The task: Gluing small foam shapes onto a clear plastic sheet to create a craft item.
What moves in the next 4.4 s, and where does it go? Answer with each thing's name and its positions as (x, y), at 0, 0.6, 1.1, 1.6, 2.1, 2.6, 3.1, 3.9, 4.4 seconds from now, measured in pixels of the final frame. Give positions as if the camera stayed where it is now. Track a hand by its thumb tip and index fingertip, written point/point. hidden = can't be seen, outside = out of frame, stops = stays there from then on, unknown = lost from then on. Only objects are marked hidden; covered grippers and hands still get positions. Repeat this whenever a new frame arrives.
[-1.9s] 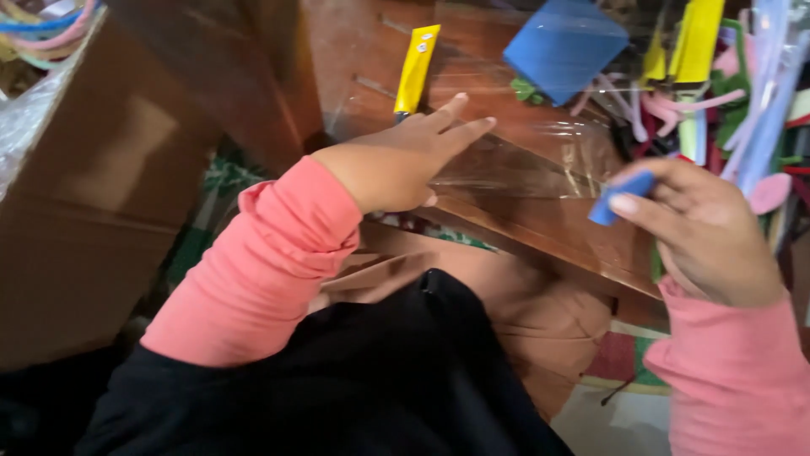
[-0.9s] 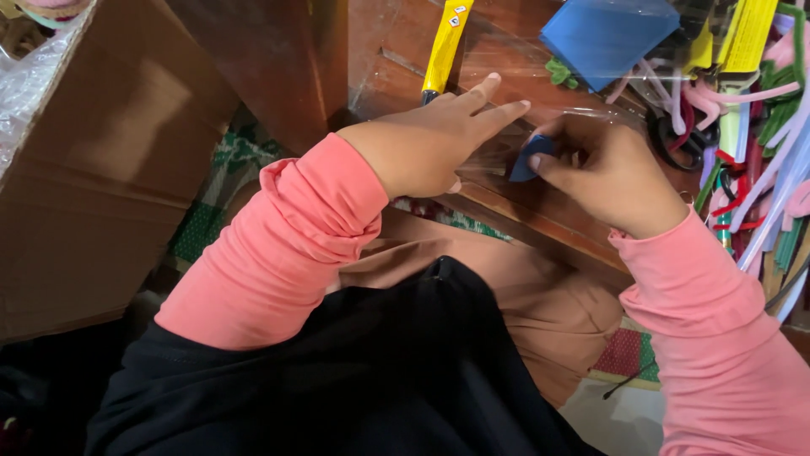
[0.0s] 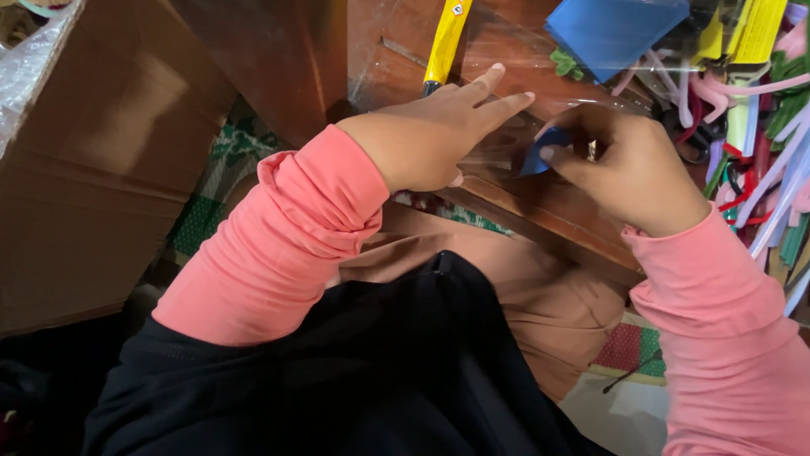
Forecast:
clear plastic sheet: (538, 86) (538, 87) (537, 86) (537, 86) (538, 87) (546, 89) (567, 76) (586, 83) (577, 77)
small blue foam shape with metal ring: (543, 151) (550, 149) (555, 149) (560, 150) (564, 152) (661, 133) (669, 229) (683, 227) (694, 226)
left hand: (440, 175)/(526, 96) (438, 173)/(526, 96) (439, 174)/(525, 96) (441, 175)/(526, 96) (439, 172)/(525, 97) (437, 170)/(526, 97) (440, 172)/(528, 94) (472, 178)/(537, 93) (466, 166)/(532, 105)
right hand: (555, 159)/(550, 139) (558, 161)/(558, 132) (562, 159)/(560, 132) (568, 161)/(569, 131) (573, 164)/(574, 132) (670, 142)/(672, 108) (684, 231)/(685, 210) (675, 216)/(681, 183) (658, 196)/(667, 182)

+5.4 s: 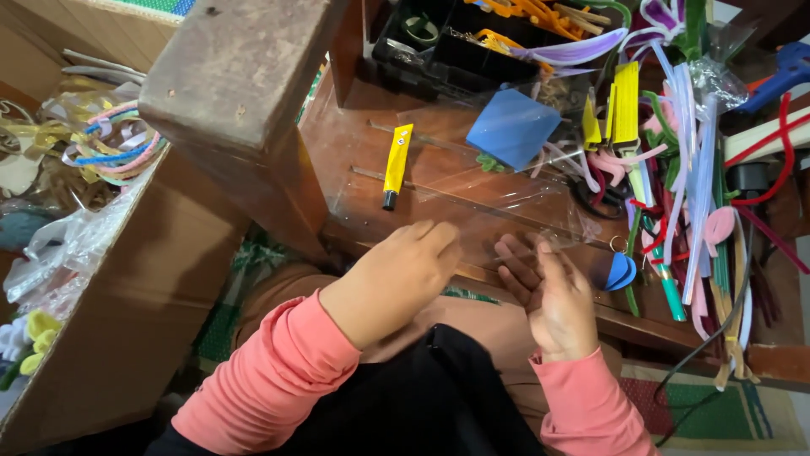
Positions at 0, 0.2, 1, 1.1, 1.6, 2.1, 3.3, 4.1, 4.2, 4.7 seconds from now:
clear plastic sheet: (500, 190) (500, 190) (499, 211) (505, 212) (596, 210) (596, 217) (525, 211) (531, 228) stops
left hand: (434, 267)/(437, 265) (443, 283)/(442, 274) (466, 111)/(476, 97) (471, 119)/(488, 92) (525, 257)/(554, 184) (548, 264)/(575, 211) (407, 133)/(415, 140) (491, 285)/(484, 235) (491, 292)/(484, 242) (493, 306)/(490, 257)
right hand: (549, 245)/(530, 234) (546, 245)/(533, 235) (559, 268)/(549, 239) (562, 271)/(554, 238) (601, 266)/(594, 232) (602, 262)/(598, 229) (592, 268)/(584, 238) (589, 271)/(575, 241) stops

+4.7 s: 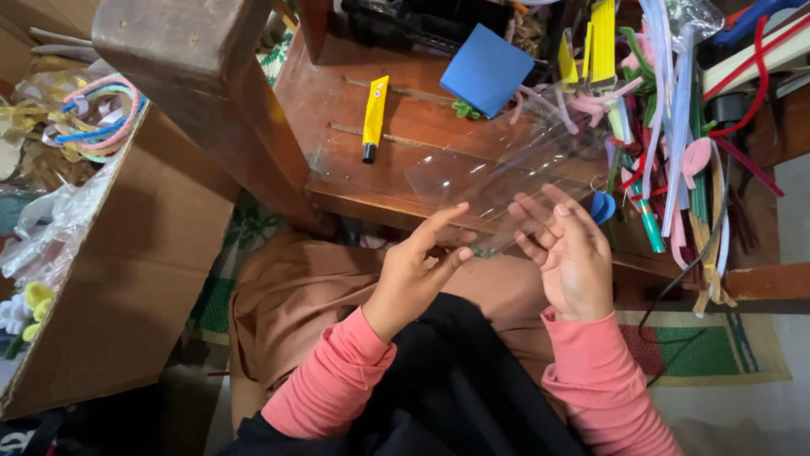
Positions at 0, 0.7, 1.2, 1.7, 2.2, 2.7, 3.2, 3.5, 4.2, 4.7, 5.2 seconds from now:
clear plastic sheet: (509, 175) (511, 177) (513, 169) (505, 171) (497, 173) (479, 175) (461, 181) (461, 179) (457, 180) stops
left hand: (472, 250)/(466, 202) (476, 257)/(474, 203) (473, 270)/(479, 205) (462, 266)/(459, 196) (442, 260)/(436, 185) (394, 212)/(414, 159) (382, 203)/(408, 160) (382, 202)/(406, 159) (382, 198)/(403, 158) (379, 200)/(398, 159) (376, 205)/(390, 160)
right hand: (564, 208)/(549, 187) (558, 204)/(546, 185) (555, 201)/(544, 185) (552, 201)/(539, 186) (597, 164)/(635, 124) (555, 186)/(562, 173) (548, 211)/(544, 202) (550, 214)/(544, 205) (546, 217)/(540, 207) (545, 217)/(545, 213) (543, 221)/(546, 215)

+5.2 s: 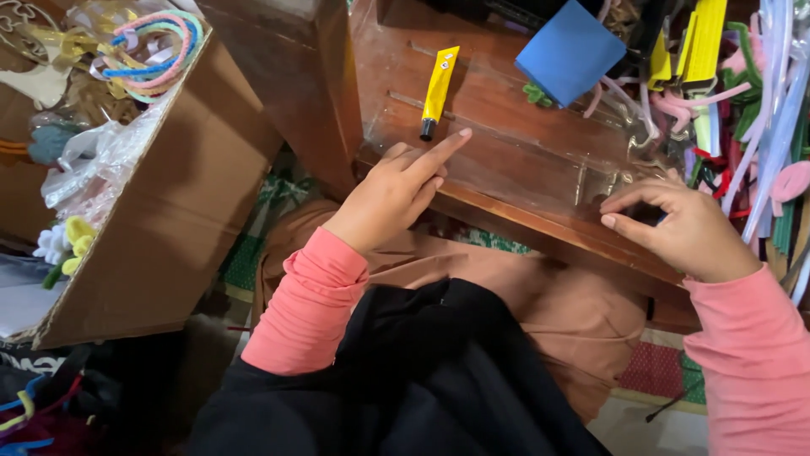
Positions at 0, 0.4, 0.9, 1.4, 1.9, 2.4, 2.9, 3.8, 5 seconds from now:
clear plastic sheet: (521, 171) (520, 170) (552, 153) (604, 159) (594, 193) (616, 220) (634, 253) (623, 253) (596, 148)
left hand: (435, 182)/(464, 135) (439, 177)/(464, 133) (453, 158)/(480, 98) (487, 152)/(518, 60) (487, 184)/(538, 94) (497, 220)/(536, 126) (508, 268)/(526, 149) (510, 247)/(512, 127) (488, 178)/(412, 93)
right hand: (611, 225)/(614, 219) (610, 225)/(613, 222) (648, 211)/(647, 203) (722, 243)/(727, 230) (652, 312)/(640, 292) (649, 335)/(653, 328) (664, 364)/(669, 354) (644, 371)/(656, 366) (619, 298)/(609, 267)

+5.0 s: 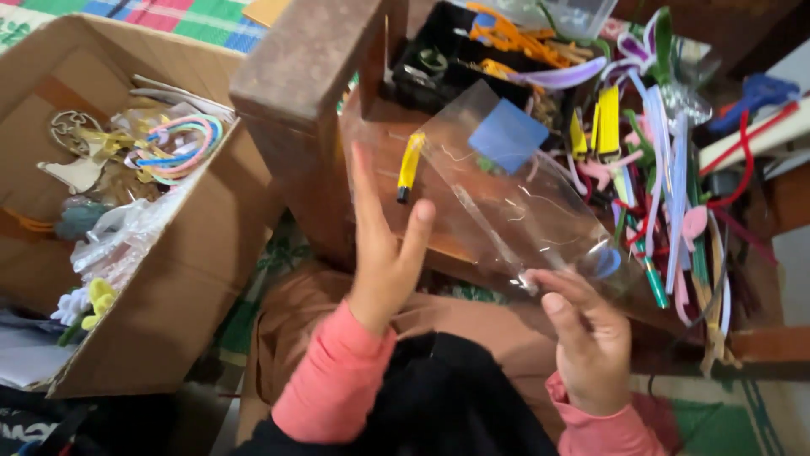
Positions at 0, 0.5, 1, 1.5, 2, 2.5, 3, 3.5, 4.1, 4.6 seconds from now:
clear plastic sheet: (513, 190) (504, 185) (512, 192) (523, 190) (552, 203) (575, 208) (588, 206) (583, 191) (623, 209) (641, 205)
left hand: (430, 212)/(372, 157) (479, 270)/(445, 197) (488, 276)/(451, 197) (500, 283)/(465, 200) (515, 275)/(502, 218) (532, 270)/(527, 214) (549, 265)/(547, 213) (534, 248)/(531, 198) (573, 236)/(580, 196) (582, 234)/(589, 200)
right hand: (548, 305)/(536, 280) (526, 319)/(509, 296) (533, 311)/(519, 299) (544, 314)/(530, 294) (552, 311)/(539, 301) (565, 306)/(553, 292) (589, 297)/(573, 280) (599, 321)/(600, 283) (588, 242)/(581, 219) (597, 248)/(590, 231)

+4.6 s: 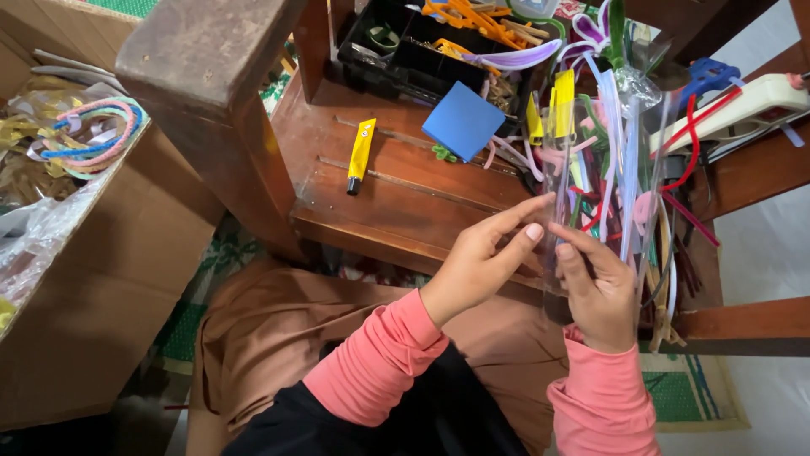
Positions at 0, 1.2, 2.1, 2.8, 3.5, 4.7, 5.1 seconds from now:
clear plastic sheet: (601, 203) (608, 220) (482, 146) (578, 207) (621, 250) (531, 219) (555, 223)
left hand: (544, 234)/(550, 199) (554, 266)/(551, 187) (440, 187)/(426, 122) (507, 256)/(509, 176) (545, 291)/(565, 221) (422, 213)/(411, 195) (492, 224)/(497, 221)
right hand: (560, 246)/(553, 229) (570, 275)/(558, 245) (653, 349)/(677, 331) (606, 274)/(632, 194) (666, 267)/(671, 237) (701, 224)/(679, 221) (679, 243)/(658, 236)

